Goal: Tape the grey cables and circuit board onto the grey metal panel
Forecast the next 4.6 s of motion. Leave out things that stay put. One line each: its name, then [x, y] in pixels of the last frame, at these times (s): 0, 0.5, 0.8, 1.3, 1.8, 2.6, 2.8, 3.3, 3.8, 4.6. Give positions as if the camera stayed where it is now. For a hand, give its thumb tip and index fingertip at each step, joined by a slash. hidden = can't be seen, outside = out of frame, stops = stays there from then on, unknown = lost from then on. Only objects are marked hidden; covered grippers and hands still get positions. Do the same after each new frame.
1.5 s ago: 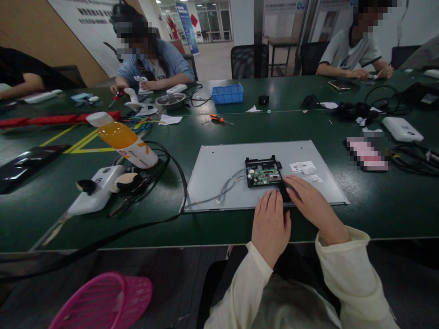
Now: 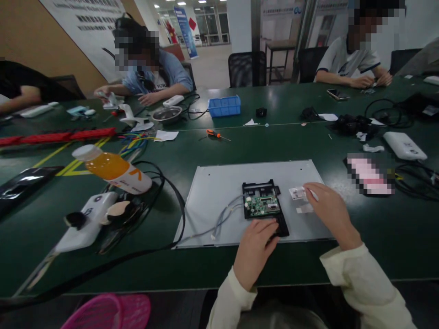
small white tape piece: [295, 193] [295, 193] [295, 193] [295, 180] [281, 181] [262, 181] stops
small white tape piece: [310, 191] [310, 191] [310, 191] [310, 191] [310, 191] [310, 191] [310, 191] [310, 191] [305, 189] [241, 208]
left hand: [277, 238]/[282, 226] [271, 230]/[282, 223] [271, 233]/[282, 225] [270, 238]/[283, 228] [270, 239]/[283, 230] [273, 241]/[283, 230] [275, 242]/[282, 230] [276, 243]/[283, 230] [276, 244]/[283, 230] [266, 240]/[273, 231]
right hand: [307, 192]/[302, 189] [300, 194]/[294, 188] [302, 194]/[296, 191] [296, 183]/[292, 179] [264, 181]/[259, 181] [266, 183]/[261, 181] [281, 181]/[275, 175] [309, 194]/[305, 186] [308, 189]/[304, 188] [245, 203]/[240, 205]

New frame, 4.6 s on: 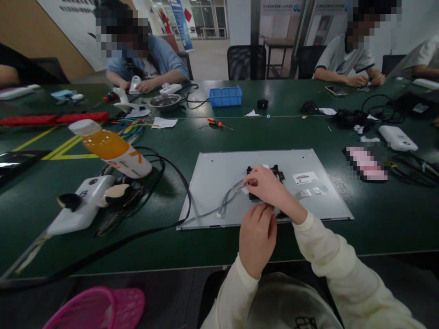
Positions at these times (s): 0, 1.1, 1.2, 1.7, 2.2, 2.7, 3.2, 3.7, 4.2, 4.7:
long white tape strip: [311, 192] [311, 192] [311, 192] [311, 192] [311, 192] [311, 190] [301, 196] [291, 200] stops
left hand: [270, 218]/[278, 210] [260, 213]/[251, 190] [260, 214]/[250, 191] [262, 211]/[253, 193] [262, 212]/[252, 191] [263, 213]/[255, 192] [265, 214]/[259, 192] [302, 227]/[297, 204] [296, 229]/[296, 204] [293, 228]/[294, 204]
right hand: [249, 185]/[243, 187] [250, 188]/[246, 189] [249, 188]/[245, 188] [274, 180]/[267, 180] [339, 190]/[336, 183] [321, 191]/[318, 185] [316, 191]/[314, 185] [303, 196]/[299, 191] [289, 221]/[285, 200] [291, 222]/[288, 201]

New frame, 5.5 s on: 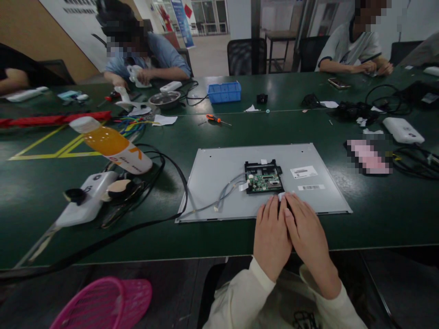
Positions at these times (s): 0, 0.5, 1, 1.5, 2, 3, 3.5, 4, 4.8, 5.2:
long white tape strip: [281, 196] [282, 196] [282, 196] [282, 195] [283, 193] [303, 182] stops
left hand: [288, 222]/[288, 200] [288, 221]/[288, 199] [287, 221]/[287, 199] [286, 222]/[288, 200] [284, 220]/[282, 198] [285, 222]/[282, 198] [257, 204]/[253, 190] [258, 207]/[250, 187] [254, 201]/[250, 185] [246, 203]/[247, 189]
right hand: [286, 215]/[284, 196] [289, 215]/[283, 196] [288, 215]/[285, 196] [288, 214]/[285, 196] [289, 213]/[290, 193] [317, 185]/[314, 180] [313, 192]/[312, 184] [312, 192]/[311, 185] stops

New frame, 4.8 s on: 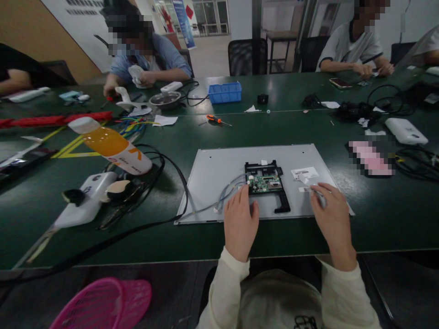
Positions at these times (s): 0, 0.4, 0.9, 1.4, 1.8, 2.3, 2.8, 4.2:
small white tape piece: [264, 163] [264, 163] [264, 163] [264, 163] [264, 163] [264, 163] [264, 163] [291, 162]
small white tape piece: [242, 186] [238, 189] [226, 185] [218, 192] [218, 194] [214, 190] [211, 187] [211, 187]
left hand: [254, 202]/[250, 186] [246, 204]/[247, 190] [222, 189]/[226, 183] [214, 194]/[218, 182] [218, 202]/[218, 189] [222, 198]/[214, 181] [271, 207]/[270, 187] [270, 208]/[271, 190]
right hand: [312, 195]/[311, 188] [312, 195]/[310, 188] [312, 195]/[310, 188] [312, 195]/[310, 188] [311, 195]/[310, 189] [311, 195]/[310, 189] [306, 189]/[301, 178] [296, 167]/[292, 167]

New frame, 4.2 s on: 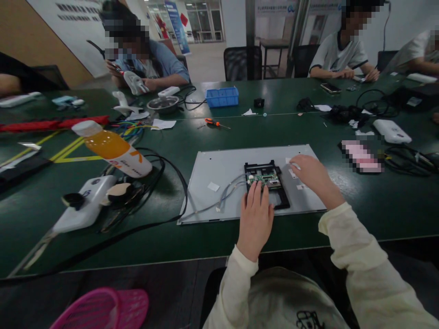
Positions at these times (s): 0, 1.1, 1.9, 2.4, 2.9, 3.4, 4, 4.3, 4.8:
small white tape piece: [213, 186] [213, 186] [213, 186] [213, 186] [214, 186] [242, 184] [241, 189] [243, 189] [244, 187]
left hand: [270, 205]/[270, 187] [263, 206]/[259, 187] [258, 202]/[256, 185] [239, 195]/[238, 181] [214, 187]/[216, 185] [237, 183]/[238, 184] [244, 189]/[245, 188] [244, 189]/[245, 187] [243, 188]/[248, 184]
right hand: [293, 166]/[289, 166] [276, 205]/[273, 185] [281, 199]/[275, 182] [282, 201]/[277, 183] [284, 201]/[278, 187] [284, 202]/[278, 193] stops

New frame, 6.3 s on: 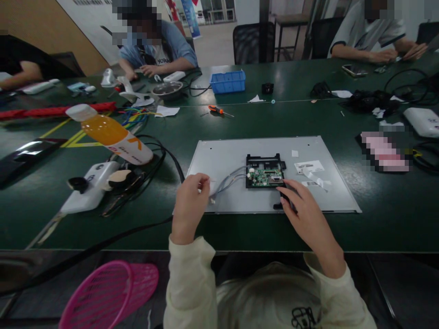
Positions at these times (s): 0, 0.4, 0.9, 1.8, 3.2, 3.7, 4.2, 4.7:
small white tape piece: [295, 153] [295, 153] [295, 153] [295, 153] [295, 153] [295, 153] [285, 148] [270, 156]
small white tape piece: [201, 189] [201, 181] [207, 185] [239, 182] hidden [242, 182] stops
left hand: [209, 182]/[211, 182] [203, 181]/[203, 174] [205, 186]/[209, 182] [238, 183]/[244, 181] [254, 195]/[260, 187] [281, 204]/[280, 183] stops
right hand: [284, 201]/[277, 190] [285, 202]/[277, 189] [284, 202]/[277, 190] [284, 202]/[276, 191] [298, 195]/[289, 182] [297, 159]/[295, 156] [288, 150]/[284, 151] [273, 158]/[270, 158]

